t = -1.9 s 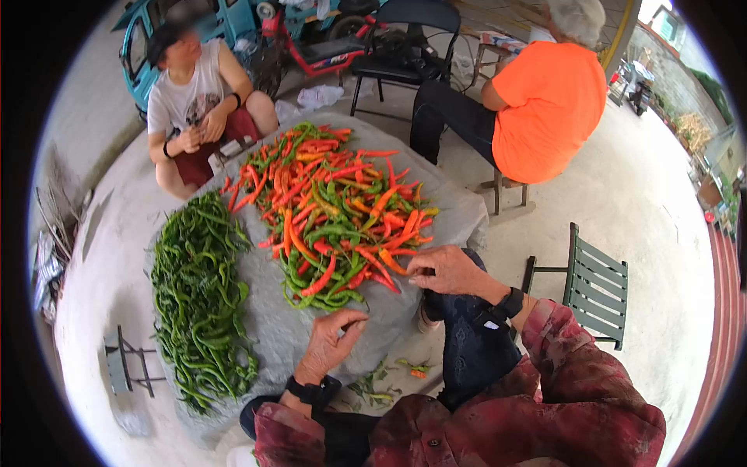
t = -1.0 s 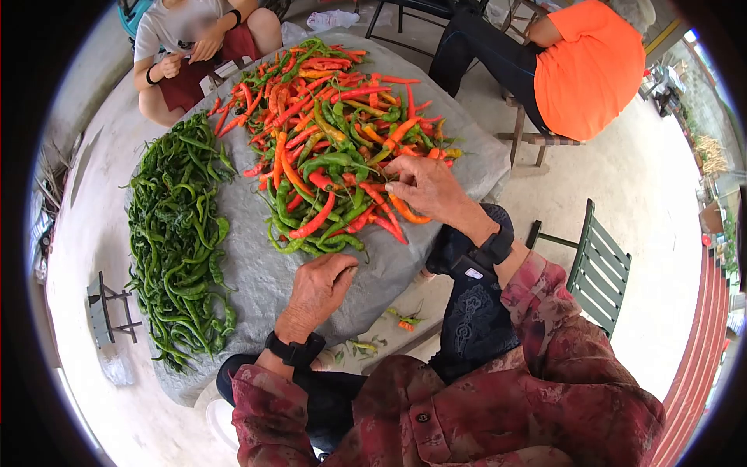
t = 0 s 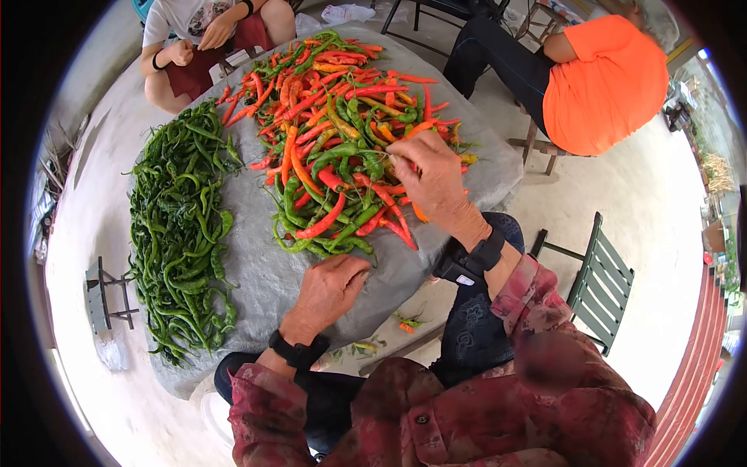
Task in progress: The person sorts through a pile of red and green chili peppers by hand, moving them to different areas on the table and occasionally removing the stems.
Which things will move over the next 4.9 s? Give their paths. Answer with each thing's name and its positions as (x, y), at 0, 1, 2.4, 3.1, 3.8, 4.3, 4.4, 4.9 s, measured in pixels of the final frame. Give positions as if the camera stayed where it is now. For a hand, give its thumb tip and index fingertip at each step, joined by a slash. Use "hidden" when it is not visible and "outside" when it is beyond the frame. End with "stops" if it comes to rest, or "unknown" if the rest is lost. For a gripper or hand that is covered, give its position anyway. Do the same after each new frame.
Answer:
thick green chili: (340, 152) (340, 152) (389, 119) hidden hidden hidden hidden hidden
curved red chili: (326, 219) (326, 219) (326, 219) (334, 234) hidden hidden hidden hidden
left hand: (363, 276)/(365, 268) (364, 277)/(367, 269) (364, 276)/(367, 269) (323, 224)/(316, 202) (320, 236)/(316, 218) (306, 233)/(302, 215) stops
right hand: (397, 160)/(395, 150) (394, 170)/(394, 143) (393, 137)/(400, 118) (371, 156)/(369, 132) (396, 127)/(402, 116) (368, 142)/(364, 136) (364, 146)/(361, 140) (377, 143)/(380, 135)

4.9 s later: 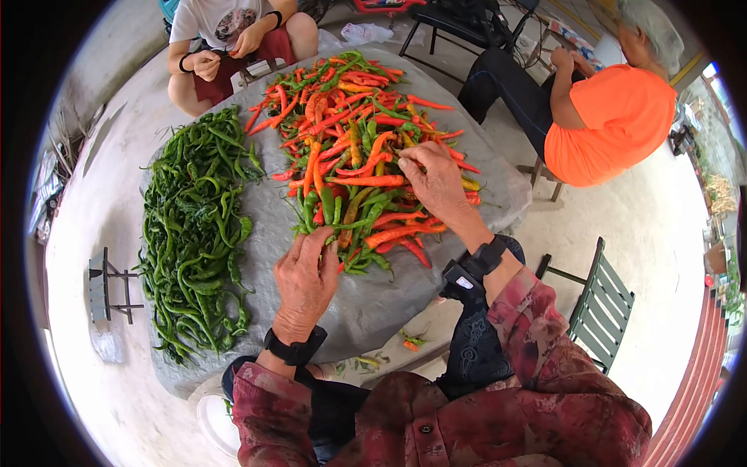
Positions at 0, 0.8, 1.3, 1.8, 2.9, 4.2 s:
curved yellow-green chili: (355, 142) (355, 142) (355, 142) (355, 142) (389, 175) (364, 180)
curved red chili: hidden (336, 246) (344, 266) hidden hidden hidden
left hand: (330, 247)/(329, 231) (340, 252)/(341, 228) (322, 235)/(325, 216) (345, 257)/(350, 228) stops
right hand: (400, 164)/(403, 157) (355, 250)/(358, 238) (411, 189)/(416, 182) (404, 186)/(411, 183) (400, 171)/(386, 153) (379, 189)/(382, 169)

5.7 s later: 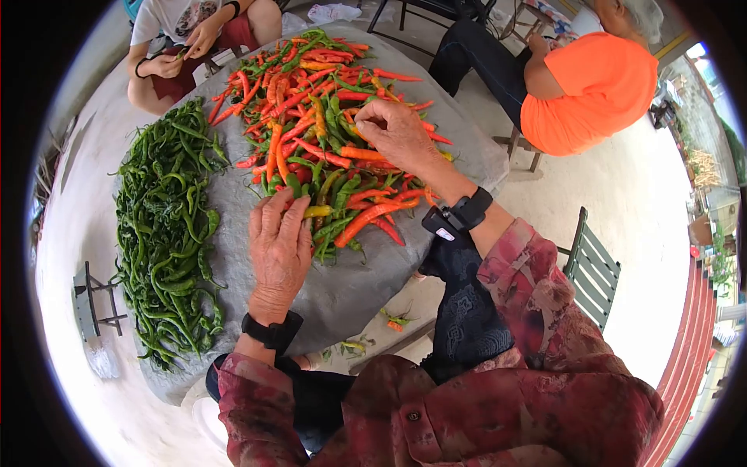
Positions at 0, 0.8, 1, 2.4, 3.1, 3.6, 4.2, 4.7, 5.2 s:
curved yellow-green chili: (313, 211) (297, 220) stops
yellow-orange chili with green tip: hidden hidden hidden (267, 192) (270, 196) (268, 200) (275, 206) (260, 199) (270, 185)
wrinkled green chili: hidden hidden hidden (337, 116) (337, 116) (337, 116) (328, 116) (392, 96) (364, 124)
large light-green chili: hidden hidden hidden (326, 136) (326, 136) (326, 136) (326, 136) (356, 96) (332, 150)
left hand: (302, 223)/(304, 200) (304, 230)/(308, 203) (302, 230)/(306, 202) (294, 210)/(277, 179) (288, 208)/(283, 190) (294, 210)/(289, 193) (297, 211)/(292, 196) (294, 210)/(286, 192) (292, 210)/(258, 192)
right hand: (359, 124)/(360, 122) (326, 145)/(328, 130) (323, 154)/(329, 142) (337, 214)/(325, 202) (356, 135)/(355, 122) (335, 149)/(341, 121) (327, 157)/(338, 108) (348, 117)/(354, 91) (344, 177)/(336, 121)

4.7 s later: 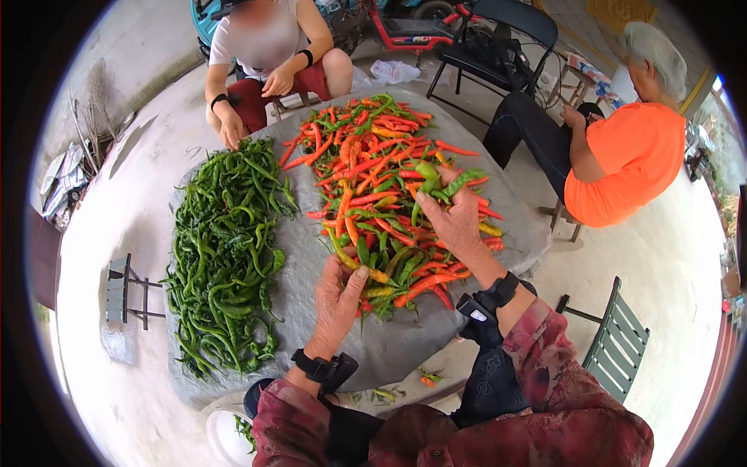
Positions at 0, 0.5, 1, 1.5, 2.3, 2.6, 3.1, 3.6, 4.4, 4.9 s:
wrinkled green chili: (459, 183) (433, 204) (381, 256) (367, 267) (394, 250) (394, 250) hidden hidden hidden hidden
large light-green chili: (427, 177) (404, 223) (383, 228) (383, 228) (398, 207) (395, 226) (376, 258) (382, 243) (391, 249) (384, 252)
left hand: (364, 268)/(358, 251) (362, 268)/(333, 247) (373, 275)/(349, 249) (360, 274)/(357, 264) (350, 266)/(342, 250) (353, 268)/(328, 248) (360, 278)/(359, 269) (339, 269)/(349, 263) (353, 273)/(354, 264) (349, 271)/(350, 263)
right hand: (419, 195)/(425, 171) (410, 246)/(407, 195) (403, 256)/(395, 237) (391, 272)/(388, 254) (408, 222)/(415, 211) (405, 228)/(407, 212) (391, 259)/(385, 247) (416, 220)/(419, 204) (459, 181)/(457, 175) (435, 210)/(441, 190)

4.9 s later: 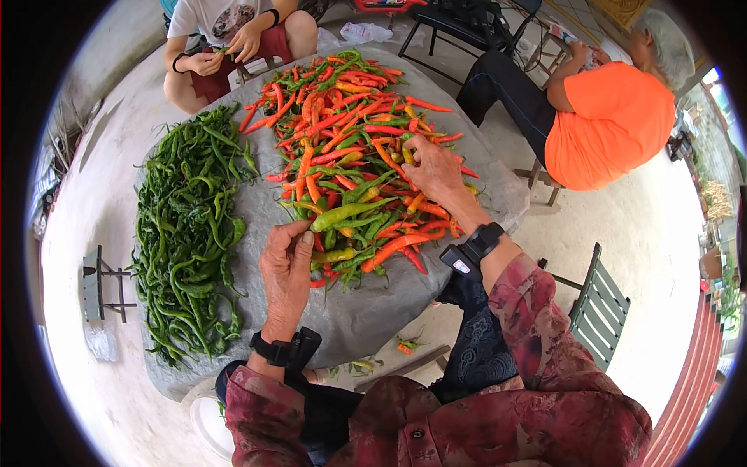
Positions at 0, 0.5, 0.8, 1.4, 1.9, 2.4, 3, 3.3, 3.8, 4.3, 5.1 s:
slender yellow chili: (409, 155) (383, 185) (357, 213) (337, 191) (343, 185) stops
short curved green chili: hidden hidden hidden hidden hidden (405, 150) hidden hidden hidden (452, 219) (451, 242)
left hand: (310, 236)/(310, 226) (313, 237)/(310, 223) (313, 237)/(309, 223) (309, 236)/(308, 225) (306, 238)/(305, 228) (304, 239)/(303, 228) (311, 244)/(308, 230) (306, 247)/(304, 233) (288, 287)/(285, 274) (276, 369)/(274, 359) (305, 348)/(305, 338)
right hand: (404, 167)/(411, 145) (406, 194)/(395, 184) (388, 228)/(378, 212) (367, 209)/(359, 197) (409, 158)/(416, 143) (403, 160)/(409, 140) (376, 190)/(366, 162) (372, 190)/(372, 181) (439, 240)/(430, 232) (455, 229)/(449, 210) (469, 218)/(456, 228)

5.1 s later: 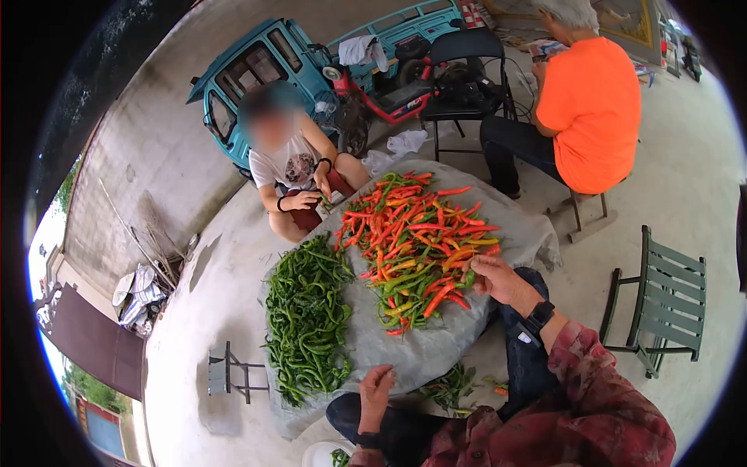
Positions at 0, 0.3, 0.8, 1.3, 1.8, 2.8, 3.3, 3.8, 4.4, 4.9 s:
short curved green chili: (467, 279) (462, 283) (451, 287) (451, 293) (393, 303) (397, 310) (398, 316) (396, 266) hidden hidden
left hand: (391, 374)/(391, 368) (431, 329)/(433, 322) (411, 333)/(415, 325) (408, 323)/(411, 316) (386, 310)/(389, 301) (390, 310)/(394, 307) (386, 310)/(390, 303) (386, 312)/(383, 301) (393, 316)/(382, 300) (390, 318)/(384, 303)
right hand: (473, 259)/(468, 269) (466, 263)/(461, 272) (456, 266)/(450, 273) (456, 272)/(450, 279) (381, 287)/(382, 300) (396, 298)/(399, 302) (404, 310)/(407, 313) (407, 267)/(408, 274) (399, 300)/(399, 292) (402, 306)/(397, 300)

